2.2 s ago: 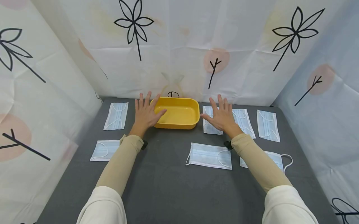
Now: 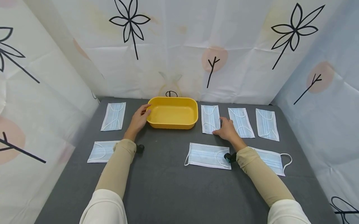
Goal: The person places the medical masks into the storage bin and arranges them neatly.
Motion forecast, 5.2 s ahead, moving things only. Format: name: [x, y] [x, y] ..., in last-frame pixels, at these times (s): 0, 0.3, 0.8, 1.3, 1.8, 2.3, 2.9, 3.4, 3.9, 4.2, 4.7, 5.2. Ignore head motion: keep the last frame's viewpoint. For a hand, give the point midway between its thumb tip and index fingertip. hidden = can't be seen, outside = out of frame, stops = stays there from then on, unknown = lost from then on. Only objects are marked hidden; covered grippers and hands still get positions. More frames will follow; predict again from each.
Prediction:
light blue medical mask: [211, 119] [210, 118] [212, 117] [215, 114] [219, 109] [222, 102] [211, 98] [199, 97] [189, 97] [182, 100] [174, 103] [168, 108]
right hand: [217, 125] [218, 126] [222, 122] [226, 117] [233, 110] [239, 102] [229, 94] [215, 91] [204, 90] [195, 91] [186, 93] [178, 98]

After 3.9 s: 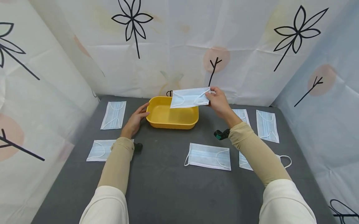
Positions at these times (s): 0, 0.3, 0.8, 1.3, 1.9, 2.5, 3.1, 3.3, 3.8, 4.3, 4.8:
light blue medical mask: [191, 98] [183, 100] [175, 103] [169, 108] [167, 110] [168, 114] stops
right hand: [206, 90] [197, 91] [187, 93] [179, 98] [175, 101] [174, 102] [172, 106] [171, 107] [175, 108] unknown

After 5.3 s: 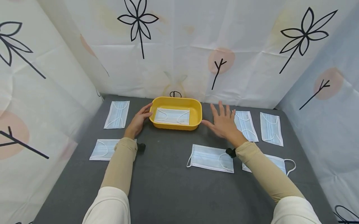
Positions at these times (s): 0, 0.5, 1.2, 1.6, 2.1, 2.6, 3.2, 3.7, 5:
light blue medical mask: [246, 126] [246, 126] [246, 126] [246, 126] [246, 126] [246, 126] [244, 126] [246, 123] [250, 111]
right hand: [206, 112] [222, 114] [237, 119] [245, 124] [249, 128] [250, 132] [251, 134] [255, 135] [262, 118]

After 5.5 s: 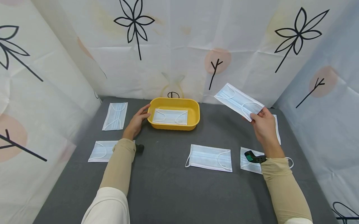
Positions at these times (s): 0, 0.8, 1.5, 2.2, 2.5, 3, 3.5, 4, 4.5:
light blue medical mask: [239, 102] [223, 97] [203, 96] [186, 99] [181, 101] [173, 106] [169, 109] [168, 111] [169, 113]
right hand: [252, 108] [239, 98] [219, 95] [202, 94] [195, 96] [186, 100] [181, 103] stops

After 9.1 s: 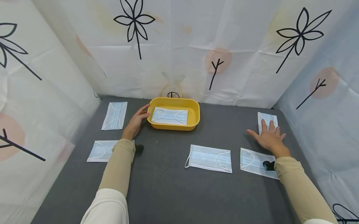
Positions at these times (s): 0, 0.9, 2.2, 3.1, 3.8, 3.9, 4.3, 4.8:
light blue medical mask: [269, 126] [269, 126] [269, 127] [270, 124] [264, 117] [262, 116] [257, 112] [250, 109]
right hand: [257, 125] [271, 131] [276, 136] [278, 133] [274, 125] [273, 123] [269, 117] [262, 113]

